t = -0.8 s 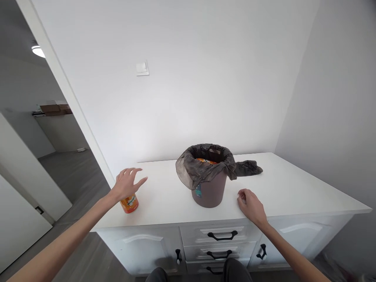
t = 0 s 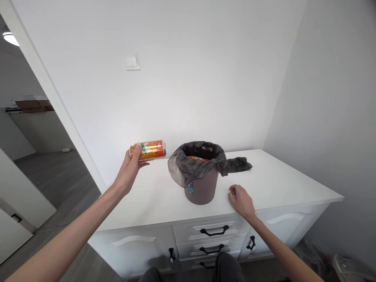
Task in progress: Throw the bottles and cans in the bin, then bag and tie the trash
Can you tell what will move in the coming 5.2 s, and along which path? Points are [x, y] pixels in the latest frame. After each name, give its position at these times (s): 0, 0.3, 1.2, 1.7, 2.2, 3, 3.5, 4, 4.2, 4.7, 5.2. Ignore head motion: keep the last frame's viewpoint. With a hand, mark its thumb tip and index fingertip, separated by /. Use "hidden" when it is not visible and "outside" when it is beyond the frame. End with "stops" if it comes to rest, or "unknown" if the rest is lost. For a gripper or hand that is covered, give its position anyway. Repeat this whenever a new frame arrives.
orange drink can: [149, 150] [204, 138] [176, 165] [176, 165] [176, 165] [176, 165] hidden hidden hidden hidden hidden
purple plastic trash bin: [200, 179] [200, 179] [200, 179] [189, 189] [183, 192] [176, 181] stops
black trash bag with bottles and cans: [197, 162] [197, 162] [197, 162] [186, 168] [182, 170] [181, 148] [175, 159] [175, 157] [179, 158] [179, 154] [180, 144]
left hand: [143, 144]/[146, 146] [200, 139]/[190, 132] [143, 196]/[145, 199] [141, 188]/[148, 191] [161, 157]/[162, 159] [147, 121]/[142, 117] [126, 145]/[124, 143] [121, 150]/[119, 149] [124, 164]/[137, 161] [162, 133]/[170, 137] [152, 116]/[159, 115]
right hand: [233, 192]/[231, 190] [234, 190]/[231, 188] [231, 148]/[218, 154] [201, 155]/[199, 157] [205, 159]/[206, 161] [213, 127]/[214, 120] [224, 160]/[221, 154] [227, 144]/[236, 152] [237, 154]/[236, 159] [202, 134]/[198, 136] [203, 111]/[201, 110]

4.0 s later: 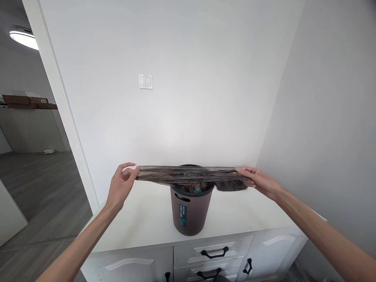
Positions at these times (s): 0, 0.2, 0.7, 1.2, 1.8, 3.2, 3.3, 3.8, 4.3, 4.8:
black trash bag with bottles and cans: [189, 177] [191, 177] [193, 173] [193, 164] [191, 158] outside outside outside outside [252, 266]
left hand: [141, 168]/[137, 165] [142, 181]/[150, 177] [181, 154]/[185, 157] [171, 137]/[176, 136] [144, 75]/[150, 80] [222, 259]/[212, 281] [219, 266]/[215, 281] [225, 265]/outside [231, 233]/[226, 260] [241, 203]/[245, 214]
right hand: [238, 169]/[244, 176] [244, 178]/[242, 182] [215, 157]/[210, 158] [215, 137]/[214, 136] [242, 32]/[233, 68] unknown

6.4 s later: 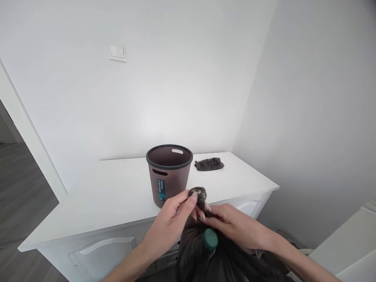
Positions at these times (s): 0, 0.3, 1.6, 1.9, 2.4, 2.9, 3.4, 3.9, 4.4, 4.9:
black trash bag with bottles and cans: [206, 247] [234, 195] [228, 172] stops
empty black trash bag: [209, 164] [209, 164] [209, 164] [205, 167] [195, 186] [168, 204] [165, 204] [165, 232] [169, 228] [194, 232]
left hand: [194, 195]/[202, 208] [149, 188]/[156, 190] [142, 191]/[141, 202] [140, 192]/[140, 202] [156, 191]/[158, 193] [176, 200]/[176, 196] [127, 191]/[119, 183] [198, 220]/[185, 224] [140, 181]/[137, 178] [186, 206]/[188, 208]
right hand: [204, 216]/[204, 225] [238, 168]/[240, 176] unknown

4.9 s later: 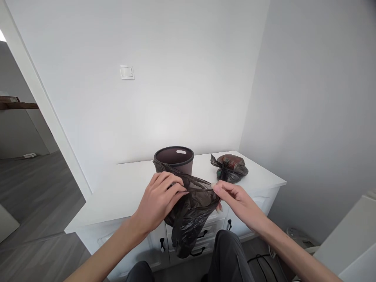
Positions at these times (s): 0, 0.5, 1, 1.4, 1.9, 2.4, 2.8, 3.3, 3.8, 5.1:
empty black trash bag: [189, 208] [186, 214] [171, 218] [129, 207] [104, 195] [158, 143] [174, 161] [170, 164] [170, 162] [171, 166]
left hand: [183, 189]/[185, 192] [177, 215]/[180, 226] [134, 212]/[131, 192] [111, 175]/[101, 137] [94, 148]/[65, 80] [136, 147]/[132, 111] [157, 167]/[159, 152] [155, 170]/[157, 155] [157, 168]/[156, 156] [150, 173]/[149, 172]
right hand: [214, 187]/[219, 205] [220, 174]/[225, 191] [233, 220]/[246, 242] [231, 225]/[245, 244] [123, 187]/[120, 154] [172, 162]/[171, 130] [173, 160]/[167, 155] [172, 162]/[170, 161] [168, 161]/[165, 162] [188, 177]/[185, 168]

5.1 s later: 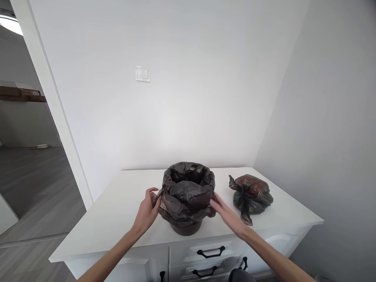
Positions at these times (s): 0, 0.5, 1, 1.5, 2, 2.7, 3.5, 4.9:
purple plastic trash bin: [187, 204] [187, 204] [194, 185] [222, 172] [227, 170] stops
black trash bag with bottles and cans: [251, 195] [251, 195] [251, 195] [251, 195] [251, 195] [251, 195] [251, 195] [223, 208]
empty black trash bag: [187, 192] [183, 206] [189, 184] [219, 166] [223, 165] stops
left hand: [160, 197]/[159, 193] [156, 217]/[153, 206] [162, 222]/[163, 218] [157, 219]/[156, 215] [154, 220]/[154, 218] [154, 222]/[156, 220] [154, 221]/[155, 218] [154, 225]/[157, 224]
right hand: [208, 210]/[203, 194] [213, 212]/[209, 189] [197, 180]/[201, 179] [223, 162]/[223, 157] [203, 214]/[203, 204] [206, 216]/[206, 205] [208, 216]/[207, 204] [227, 222]/[222, 218]

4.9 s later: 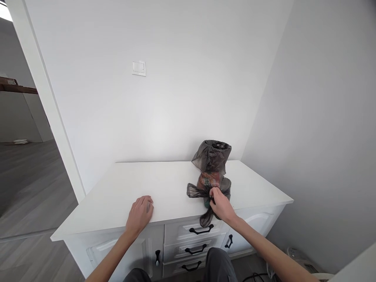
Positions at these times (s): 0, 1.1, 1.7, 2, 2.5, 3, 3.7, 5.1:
orange drink can: hidden hidden hidden hidden hidden hidden [196, 182] [139, 180]
black trash bag with bottles and cans: [211, 190] [192, 193] [189, 192] [190, 193] [185, 202] [191, 199] [194, 192] [195, 197]
left hand: [151, 205]/[153, 205] [174, 186]/[171, 188] [165, 189]/[164, 192] [163, 198]/[162, 191] [151, 229]/[157, 234] [180, 216]/[189, 215] [194, 187]/[195, 174] [146, 178]/[132, 168]
right hand: [215, 201]/[211, 197] [212, 191]/[211, 190] [218, 178]/[211, 180] [202, 202]/[197, 192] [206, 216]/[198, 217] [209, 219]/[202, 216] [217, 192]/[214, 184] [209, 191]/[208, 186]

